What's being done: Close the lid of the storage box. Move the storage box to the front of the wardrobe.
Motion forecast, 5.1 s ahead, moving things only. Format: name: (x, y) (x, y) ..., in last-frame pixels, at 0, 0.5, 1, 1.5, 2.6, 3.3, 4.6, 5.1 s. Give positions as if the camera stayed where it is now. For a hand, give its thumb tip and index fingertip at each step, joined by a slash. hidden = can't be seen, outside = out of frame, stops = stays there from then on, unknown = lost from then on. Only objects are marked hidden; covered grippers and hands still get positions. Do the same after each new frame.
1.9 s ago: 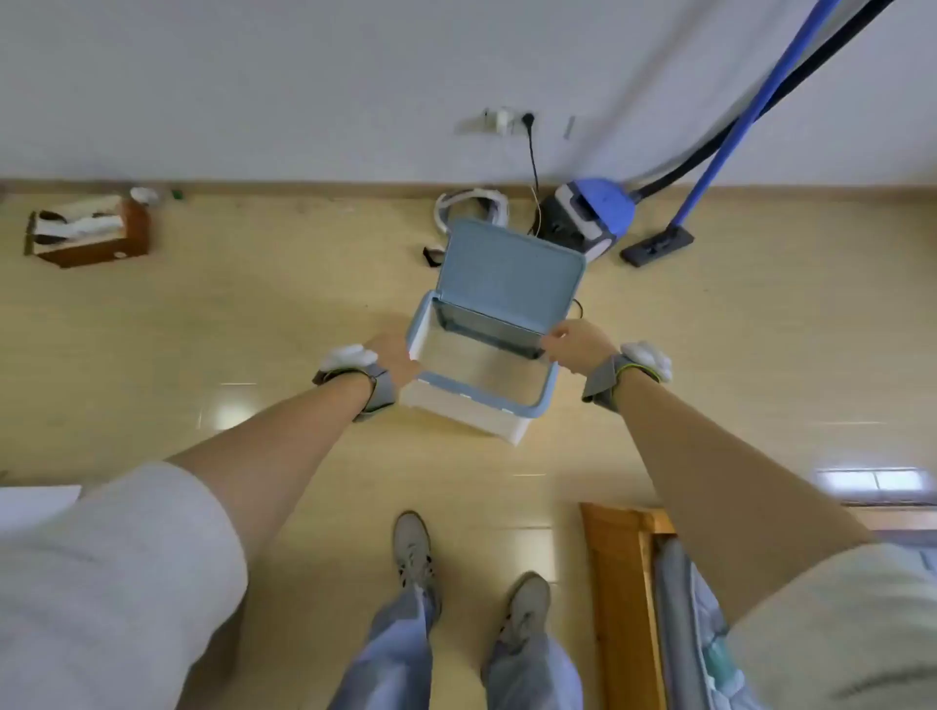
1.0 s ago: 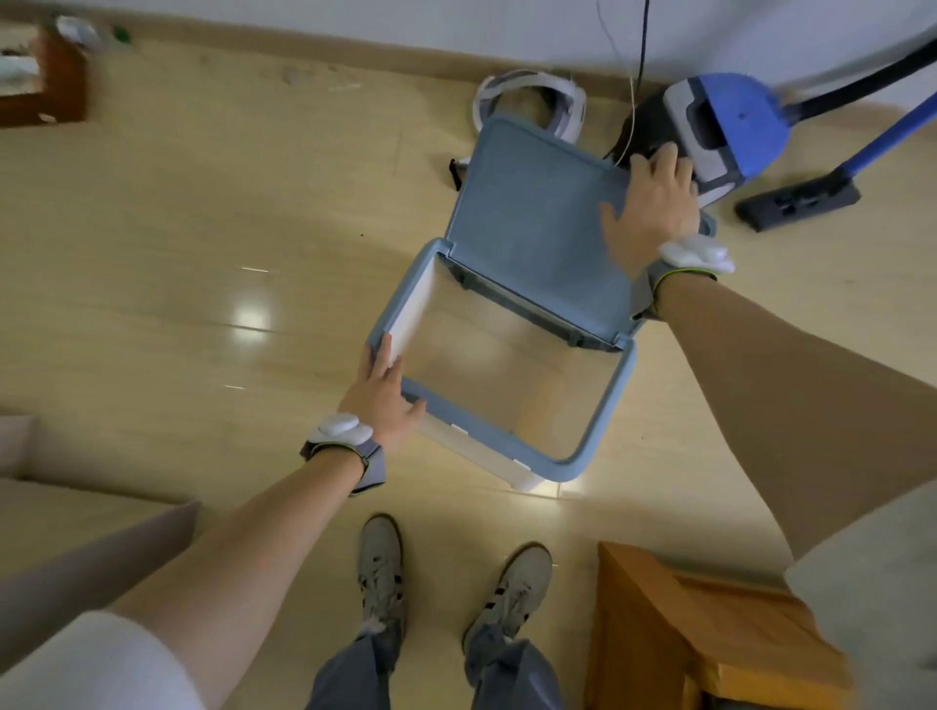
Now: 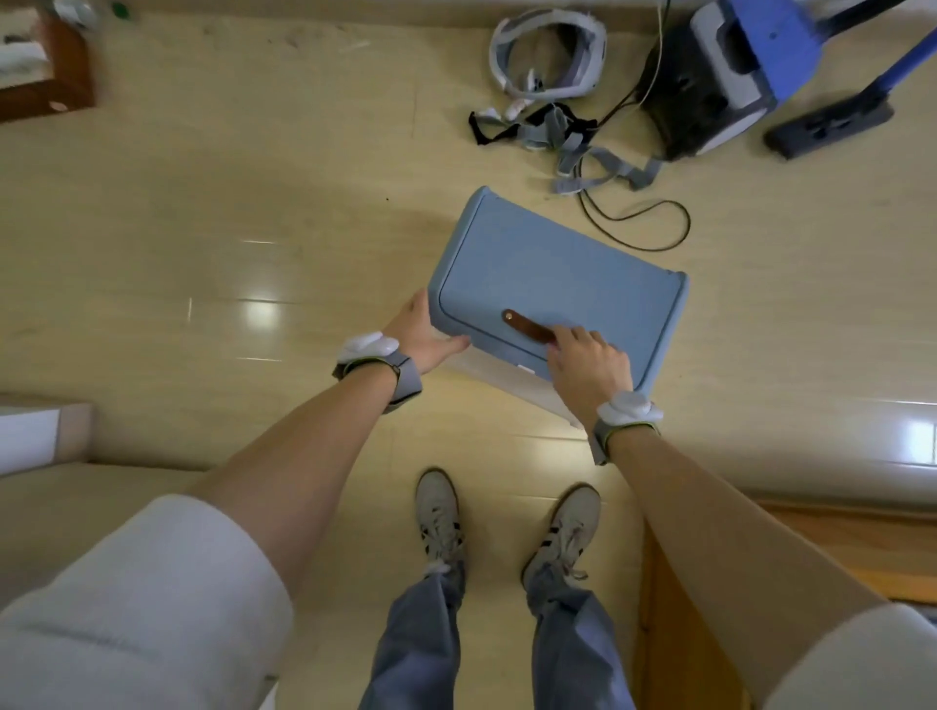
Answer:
white storage box with blue lid: (553, 307) (558, 309) (558, 308) (541, 293) hidden hidden hidden hidden
left hand: (472, 340)/(439, 296) (500, 277)/(453, 252) (487, 235)/(445, 250) (418, 189)/(363, 233) unknown
right hand: (563, 348)/(563, 341) (626, 297)/(691, 308) (638, 291)/(670, 318) (666, 212)/(718, 247) unknown

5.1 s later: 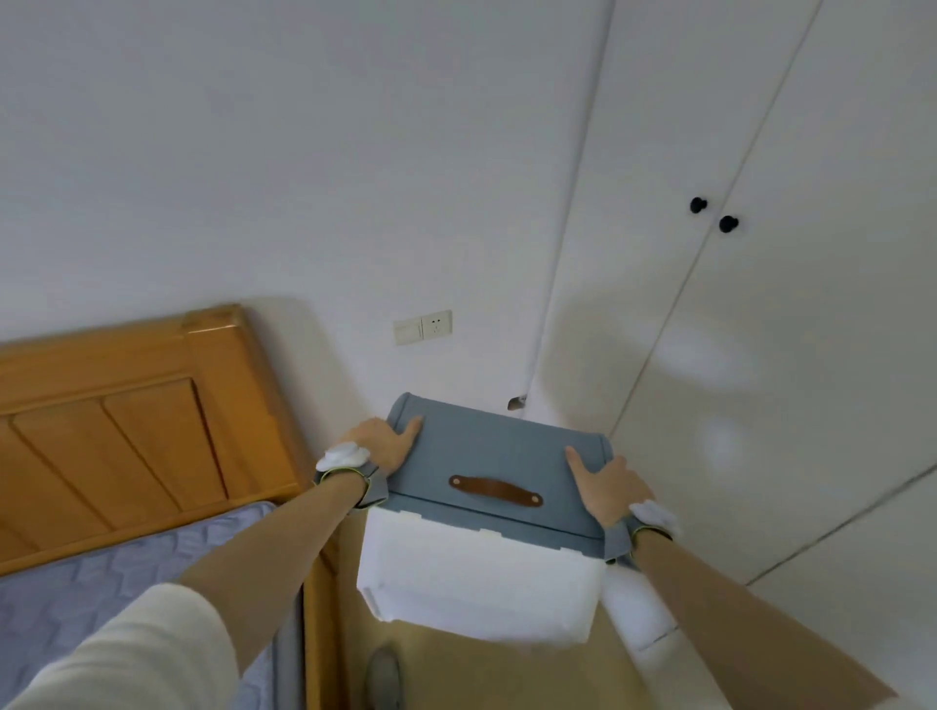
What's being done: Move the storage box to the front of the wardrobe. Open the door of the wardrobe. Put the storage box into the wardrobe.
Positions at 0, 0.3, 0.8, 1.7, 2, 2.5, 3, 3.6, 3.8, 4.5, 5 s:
white storage box with blue lid: (490, 515) (471, 440) (490, 406) (512, 399) (480, 379) (459, 381) (460, 416) (499, 458) (528, 472) (626, 503) (672, 513)
white wardrobe door with black knob: (791, 322) (791, 322) (791, 322) (878, 309) (852, 304) (824, 369) (932, 531) (801, 572) stops
left hand: (425, 418)/(391, 459) (429, 349)/(405, 376) (499, 314)/(483, 333) (567, 324)/(543, 340) (560, 324)/(528, 323) (548, 361)/(527, 345) (568, 403)/(552, 393) (608, 465)/(592, 452) (636, 480)/(620, 460) (711, 497)/(720, 486) (749, 497)/(751, 481)
right hand: (570, 449)/(612, 473) (545, 398)/(571, 431) (600, 363)/(616, 408) (714, 216)/(725, 230) (673, 223)/(689, 244) (647, 326)/(640, 339) (747, 497)/(789, 562) (493, 552)/(467, 567) (514, 558)/(472, 582) (629, 537)/(578, 586) (676, 540)/(640, 571)

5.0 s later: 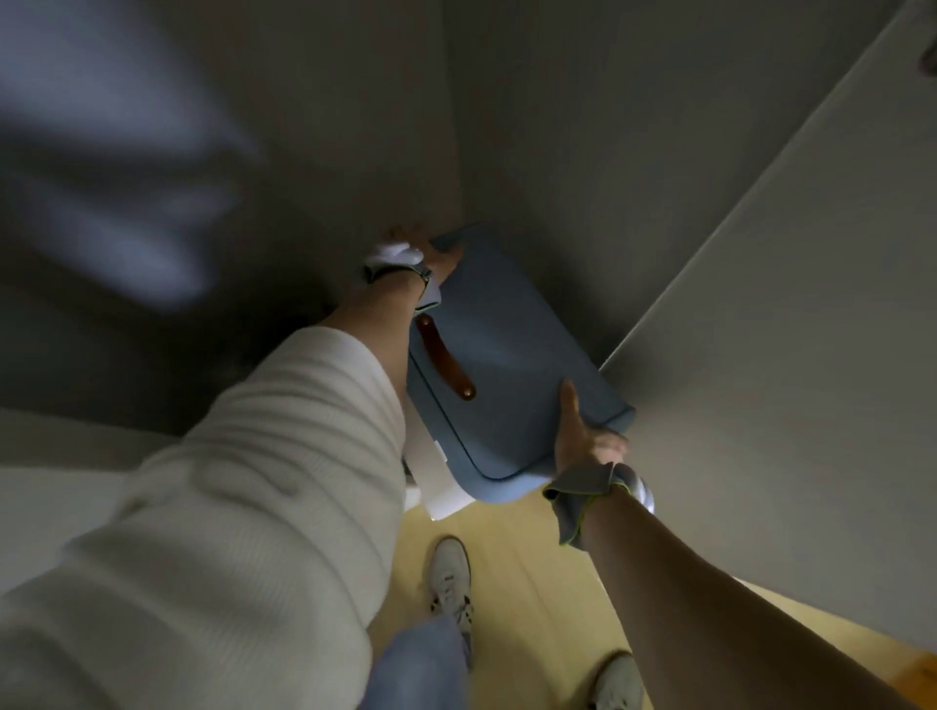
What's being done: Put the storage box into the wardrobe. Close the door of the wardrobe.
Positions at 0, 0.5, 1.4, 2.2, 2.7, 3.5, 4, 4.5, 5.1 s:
white storage box with blue lid: (505, 373) (486, 354) (468, 330) (487, 414) (487, 414) (487, 414) hidden hidden hidden
white wardrobe door with black knob: (805, 381) (805, 381) (805, 381) (805, 381) (805, 381) hidden hidden outside outside
left hand: (466, 240)/(420, 229) (448, 255)/(402, 240) (450, 274)/(413, 257) unknown
right hand: (570, 380)/(605, 440) (539, 363)/(575, 403) (531, 362)/(541, 401) unknown

